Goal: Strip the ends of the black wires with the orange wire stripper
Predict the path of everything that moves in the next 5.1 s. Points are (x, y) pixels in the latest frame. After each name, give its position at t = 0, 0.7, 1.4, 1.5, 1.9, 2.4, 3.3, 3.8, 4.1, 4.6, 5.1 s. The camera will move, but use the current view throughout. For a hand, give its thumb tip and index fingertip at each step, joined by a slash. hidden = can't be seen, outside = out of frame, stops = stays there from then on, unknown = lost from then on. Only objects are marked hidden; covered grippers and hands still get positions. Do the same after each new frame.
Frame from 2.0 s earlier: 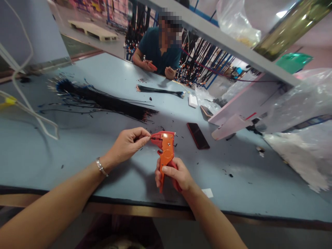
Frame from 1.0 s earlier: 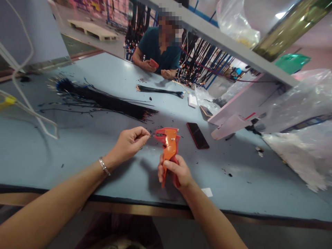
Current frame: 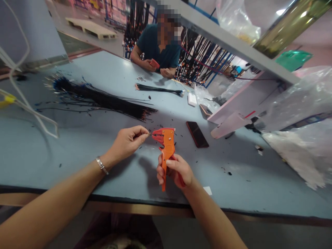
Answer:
orange wire stripper: (168, 151) (185, 142) (165, 150) (164, 150) (165, 147) (159, 147) (158, 147) (176, 144) (180, 146) (178, 143) (166, 146)
short black wire: (149, 134) (144, 129) (148, 138) (148, 138) (150, 142) (151, 145) (151, 144) (146, 135) (144, 130) (139, 133) (134, 136)
left hand: (148, 135)/(148, 138) (144, 130)/(143, 134) (147, 138)/(144, 142) (148, 138)/(145, 142) (149, 140)/(147, 144) (152, 145)/(149, 148) (153, 144)/(150, 148) (145, 132)/(147, 137) (145, 134)/(148, 128) (154, 139)/(155, 140) (164, 154)/(162, 151)
right hand: (166, 162)/(160, 165) (182, 149)/(176, 147) (160, 163)/(157, 158) (159, 164)/(156, 159) (158, 161)/(156, 154) (153, 160)/(153, 158) (150, 155)/(156, 161) (179, 148)/(170, 144) (179, 154)/(169, 144) (165, 155)/(163, 141) (157, 164)/(153, 157)

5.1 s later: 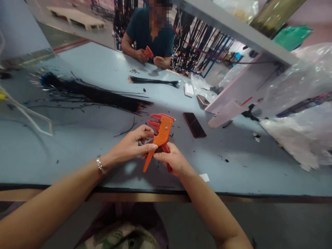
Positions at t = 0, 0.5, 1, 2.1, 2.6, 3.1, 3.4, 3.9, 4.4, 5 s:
orange wire stripper: (161, 138) (158, 138) (169, 131) (166, 131) (166, 132) (165, 134) (166, 137) (163, 138) (161, 141) (160, 142)
short black wire: (128, 129) (128, 129) hidden (131, 127) (140, 120) (142, 124) (142, 121) (140, 123) (143, 125) (142, 124)
left hand: (158, 146)/(158, 143) (155, 147)/(158, 145) (150, 133)/(152, 129) (127, 129)/(126, 130) (139, 121)/(139, 120) (141, 123)/(142, 126) (141, 123)/(140, 126) (142, 124)/(141, 127) (144, 126)/(143, 130) (144, 125)/(142, 130)
right hand: (153, 155)/(149, 149) (156, 171)/(140, 152) (161, 161)/(155, 141) (167, 155)/(156, 141) (162, 158)/(157, 144) (166, 161)/(158, 139) (164, 160)/(158, 143) (159, 163)/(153, 144) (158, 165)/(151, 149) (157, 166)/(150, 150)

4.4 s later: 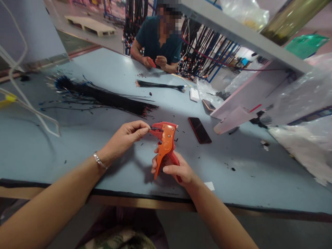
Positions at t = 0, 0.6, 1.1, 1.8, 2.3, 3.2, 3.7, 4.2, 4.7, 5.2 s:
orange wire stripper: (167, 145) (166, 146) (166, 147) (167, 148) (166, 149) (164, 149) (164, 147) (180, 140) (164, 144) (164, 143)
short black wire: (150, 129) (149, 128) (149, 130) (149, 130) (149, 131) (148, 131) (149, 130) (147, 125) (146, 127) (153, 139)
left hand: (150, 129)/(149, 134) (150, 129)/(148, 134) (151, 131)/(149, 136) (150, 131)/(150, 136) (151, 131)/(150, 136) (151, 131)/(149, 136) (151, 130)/(148, 135) (144, 125)/(143, 130) (144, 128)/(141, 135) (150, 139)/(148, 146)
right hand: (163, 171)/(156, 153) (162, 172)/(155, 154) (162, 173)/(155, 155) (162, 169)/(158, 159) (160, 167)/(158, 160) (156, 166)/(157, 163) (156, 163)/(155, 159) (172, 153)/(170, 146) (160, 163)/(156, 149) (158, 162)/(156, 149)

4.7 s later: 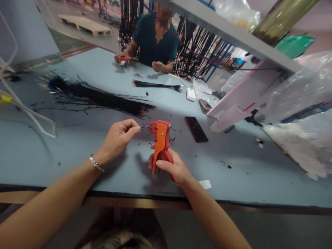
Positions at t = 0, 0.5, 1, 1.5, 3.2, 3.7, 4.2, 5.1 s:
short black wire: (142, 127) (149, 139) (149, 141) (149, 140) (131, 120) (134, 125) (145, 128) (145, 129)
left hand: (141, 128)/(137, 135) (147, 138)/(144, 146) (146, 141)/(145, 149) (146, 141)/(144, 149) (131, 123)/(134, 129) (137, 125)/(140, 126) (146, 130)/(144, 131) (146, 129)/(146, 131)
right hand: (156, 163)/(153, 149) (154, 161)/(152, 149) (150, 161)/(150, 156) (149, 160)/(150, 156) (168, 153)/(158, 150) (165, 152)/(156, 148) (168, 159)/(156, 150) (166, 165)/(154, 153)

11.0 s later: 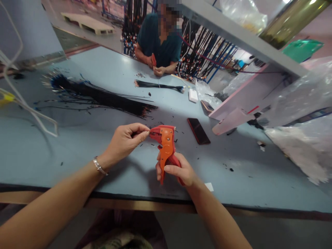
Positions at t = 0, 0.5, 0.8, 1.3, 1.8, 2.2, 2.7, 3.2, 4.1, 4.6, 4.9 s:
orange wire stripper: (167, 149) (167, 149) (166, 150) (166, 150) (166, 149) (171, 145) (168, 145) (165, 144) (159, 144) (160, 145) (177, 139)
short black wire: (149, 131) (149, 132) (149, 132) (149, 133) (148, 132) (147, 129) (147, 129) (151, 141) (153, 144) (153, 141) (149, 131)
left hand: (150, 132)/(150, 134) (150, 132)/(151, 134) (149, 133)/(150, 135) (149, 133)/(149, 136) (148, 134)/(149, 136) (148, 130)/(146, 132) (146, 130)/(143, 134) (148, 138)/(146, 143) (150, 144)/(150, 149) (153, 141)/(151, 146) (149, 131)/(148, 135)
right hand: (164, 168)/(159, 160) (162, 167)/(159, 161) (161, 168)/(159, 163) (159, 167)/(160, 166) (158, 164)/(162, 166) (164, 161)/(165, 159) (163, 162)/(159, 152) (159, 163)/(157, 151) (151, 161)/(155, 159) (152, 155)/(158, 158) (173, 148)/(168, 144)

